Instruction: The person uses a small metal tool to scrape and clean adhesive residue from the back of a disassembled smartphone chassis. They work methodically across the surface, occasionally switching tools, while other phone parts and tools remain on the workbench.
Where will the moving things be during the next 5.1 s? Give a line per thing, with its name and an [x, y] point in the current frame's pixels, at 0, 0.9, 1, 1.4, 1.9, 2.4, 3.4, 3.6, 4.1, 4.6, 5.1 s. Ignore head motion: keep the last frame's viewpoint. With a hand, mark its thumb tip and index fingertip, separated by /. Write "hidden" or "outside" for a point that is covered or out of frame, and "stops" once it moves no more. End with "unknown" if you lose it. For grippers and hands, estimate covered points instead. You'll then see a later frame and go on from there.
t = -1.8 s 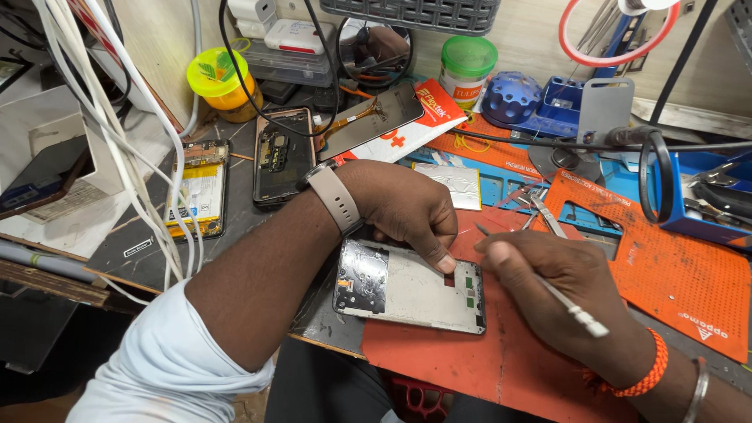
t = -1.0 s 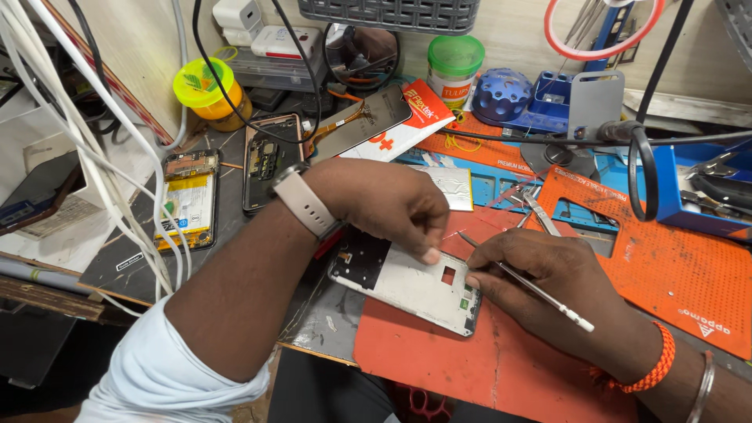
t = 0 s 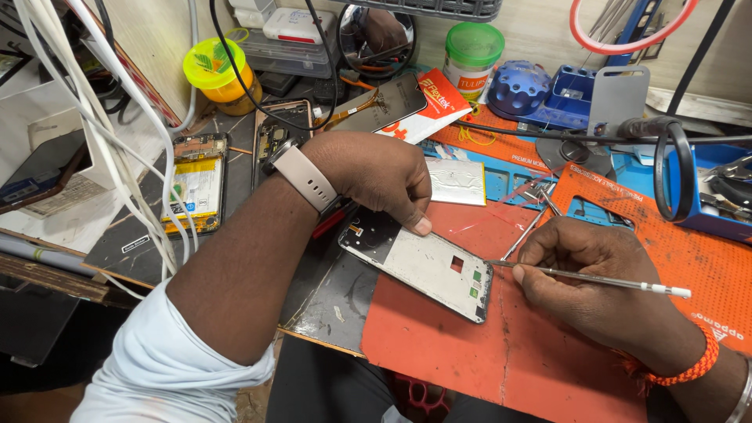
thin metal scalpel tool: [587, 277] [587, 277] [587, 276] [583, 269] [592, 276] [592, 279] [591, 273] [592, 273] [583, 275] [582, 263] [590, 268]
right hand: [519, 276]/[531, 270] [523, 275]/[533, 276] [518, 273]/[531, 277] [511, 260]/[520, 255] [524, 276]/[525, 270] [520, 276]/[527, 274] [514, 274]/[523, 266] [512, 272]/[525, 273] [511, 275]/[523, 274] [504, 265]/[516, 262] [516, 272]/[524, 268]

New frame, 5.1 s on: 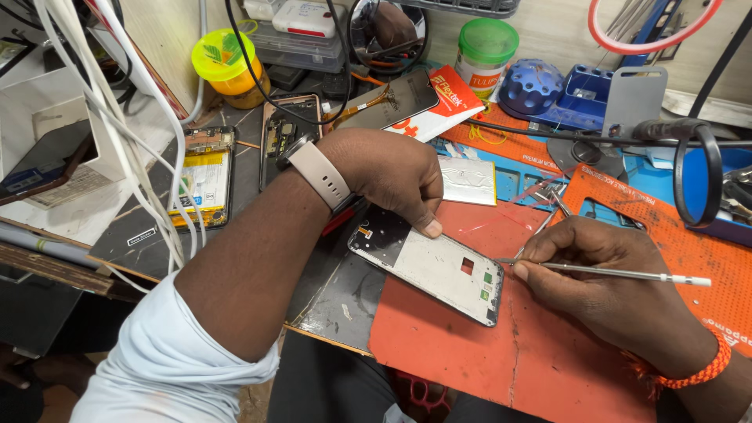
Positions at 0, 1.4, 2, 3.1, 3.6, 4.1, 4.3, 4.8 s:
smartphone chassis with grey back plate: [427, 266] [428, 265] [428, 266] [429, 265] [429, 266] [429, 264] [432, 265] [443, 288]
thin metal scalpel tool: [602, 271] [591, 268] [600, 269] [582, 268] [598, 277] [569, 267] [593, 272] [603, 279]
left hand: [431, 240]/[413, 228] [432, 243]/[414, 230] [433, 242]/[410, 228] [433, 241]/[413, 229] [432, 241]/[412, 228] [438, 242]/[419, 230] [434, 241]/[414, 228] [452, 257]/[422, 247]
right hand: [526, 273]/[534, 269] [518, 272]/[525, 269] [522, 270]/[533, 269] [511, 268]/[522, 266] [505, 266]/[515, 262] [504, 271]/[515, 264] [516, 271]/[527, 265] [520, 277]/[525, 270]

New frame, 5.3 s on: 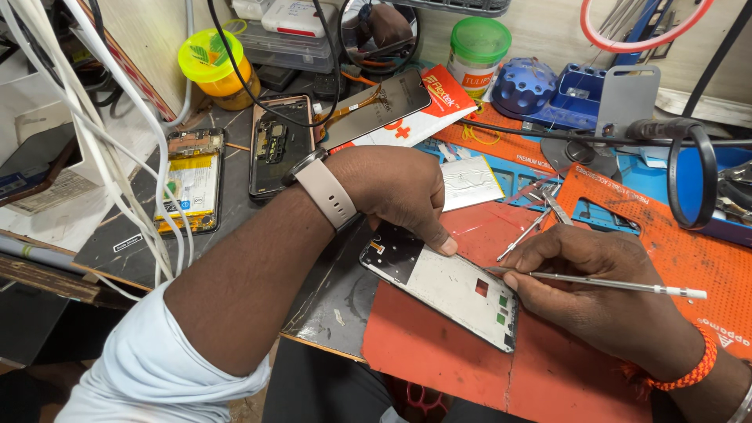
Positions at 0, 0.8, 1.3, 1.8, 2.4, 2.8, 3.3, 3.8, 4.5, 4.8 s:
thin metal scalpel tool: [595, 282] [600, 278] [599, 279] [589, 278] [583, 278] [559, 274] [583, 280] [582, 282] [571, 282] [567, 287]
left hand: [448, 259]/[407, 236] [449, 257]/[409, 238] [450, 258]/[408, 238] [448, 259]/[407, 237] [446, 258]/[407, 238] [450, 257]/[414, 239] [434, 249]/[413, 241] stops
right hand: [519, 286]/[523, 281] [516, 282]/[524, 278] [515, 283]/[524, 280] [512, 281]/[517, 279] [502, 277]/[509, 272] [489, 275]/[501, 269] [505, 278]/[514, 268] [502, 281]/[512, 271] [481, 269]/[491, 264] [478, 274]/[487, 270]

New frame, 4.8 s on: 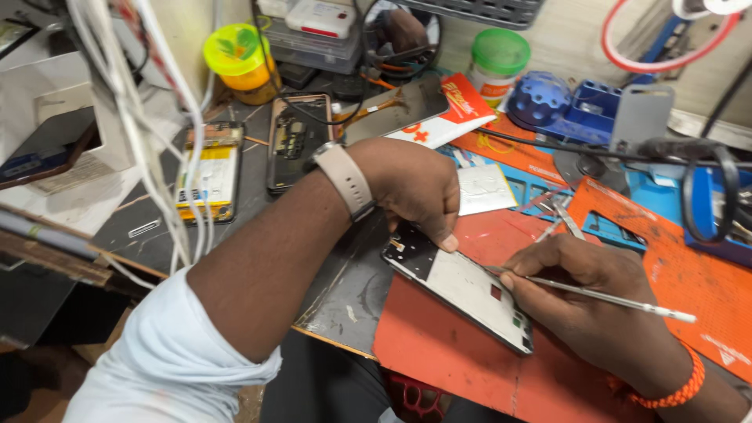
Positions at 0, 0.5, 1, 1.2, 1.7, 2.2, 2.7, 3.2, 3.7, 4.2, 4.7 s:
smartphone chassis with grey back plate: [458, 287] [464, 291] [464, 296] [471, 300] [467, 296] [469, 291] [490, 307] [484, 310] [485, 309] [484, 307] [480, 305]
thin metal scalpel tool: [590, 294] [585, 293] [560, 283] [591, 296] [589, 293] [602, 291] [605, 286] [599, 283] [594, 284] [587, 282] [564, 275]
left hand: [450, 253]/[432, 243] [442, 252]/[443, 251] [444, 256]/[448, 253] [446, 256]/[448, 254] [448, 254]/[447, 251] [445, 243]/[446, 229] [458, 243]/[447, 237] [449, 245]/[428, 229] stops
right hand: [499, 276]/[509, 272] [508, 283]/[519, 277] [496, 274]/[504, 269] [499, 273]/[504, 270] [502, 284]/[510, 274] [522, 282]/[531, 277] [521, 280]/[533, 273] [516, 282]/[527, 279] [512, 281]/[519, 279] [504, 279]/[510, 276] [501, 274]/[508, 268]

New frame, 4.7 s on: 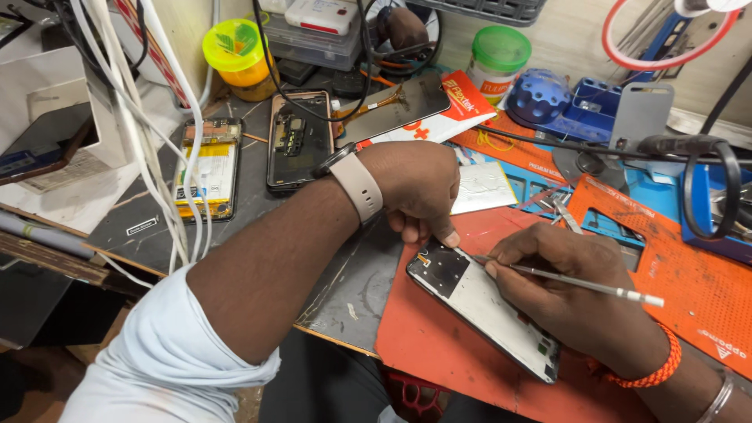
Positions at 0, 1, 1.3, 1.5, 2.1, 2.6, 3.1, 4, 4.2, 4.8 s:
smartphone chassis with grey back plate: [483, 308] [491, 308] [496, 304] [499, 306] [490, 309] [488, 312] [489, 313] [482, 313] stops
thin metal scalpel tool: [566, 278] [567, 289] [551, 265] [553, 259] [549, 274] [540, 270] [575, 286] [559, 306] [525, 283] [559, 300]
left hand: [451, 245]/[429, 235] [443, 239]/[430, 233] [445, 238]/[431, 233] [447, 240]/[431, 235] [436, 236]/[430, 228] stops
right hand: [504, 278]/[510, 272] [494, 275]/[506, 266] [489, 266]/[498, 257] [480, 257]/[493, 250] [476, 263]/[486, 253] [481, 265]/[489, 257] [493, 276]/[498, 262] [487, 289]/[488, 278] [481, 272]/[480, 257] [502, 287]/[501, 268]

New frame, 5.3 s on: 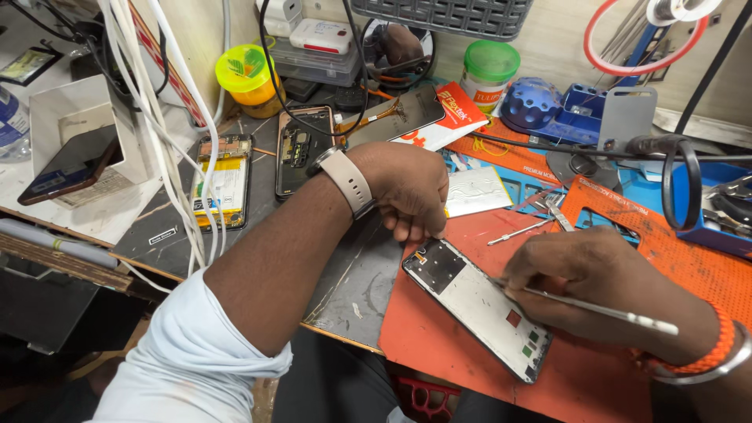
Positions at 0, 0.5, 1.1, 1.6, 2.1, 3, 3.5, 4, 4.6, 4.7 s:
smartphone chassis with grey back plate: [476, 309] [477, 310] [481, 315] [484, 312] [507, 321] [520, 343] [508, 316] [450, 316] stops
thin metal scalpel tool: [584, 305] [579, 284] [628, 236] [570, 316] [579, 303] [559, 291] [592, 265] [592, 268] [580, 257] [581, 257]
left hand: [430, 236]/[422, 234] [434, 235]/[425, 233] [438, 234]/[426, 234] [447, 260]/[434, 241] [445, 280]/[424, 263] [471, 281]/[458, 274] [491, 267]/[479, 267] [455, 247]/[430, 244] stops
right hand: [507, 301]/[511, 294] [501, 266]/[494, 268] [581, 202]/[550, 218] [494, 305]/[530, 284] [505, 281]/[535, 275] [502, 277]/[522, 264] [530, 237]/[536, 232] [517, 251]/[521, 245] [510, 257]/[509, 253] [508, 256]/[512, 256]

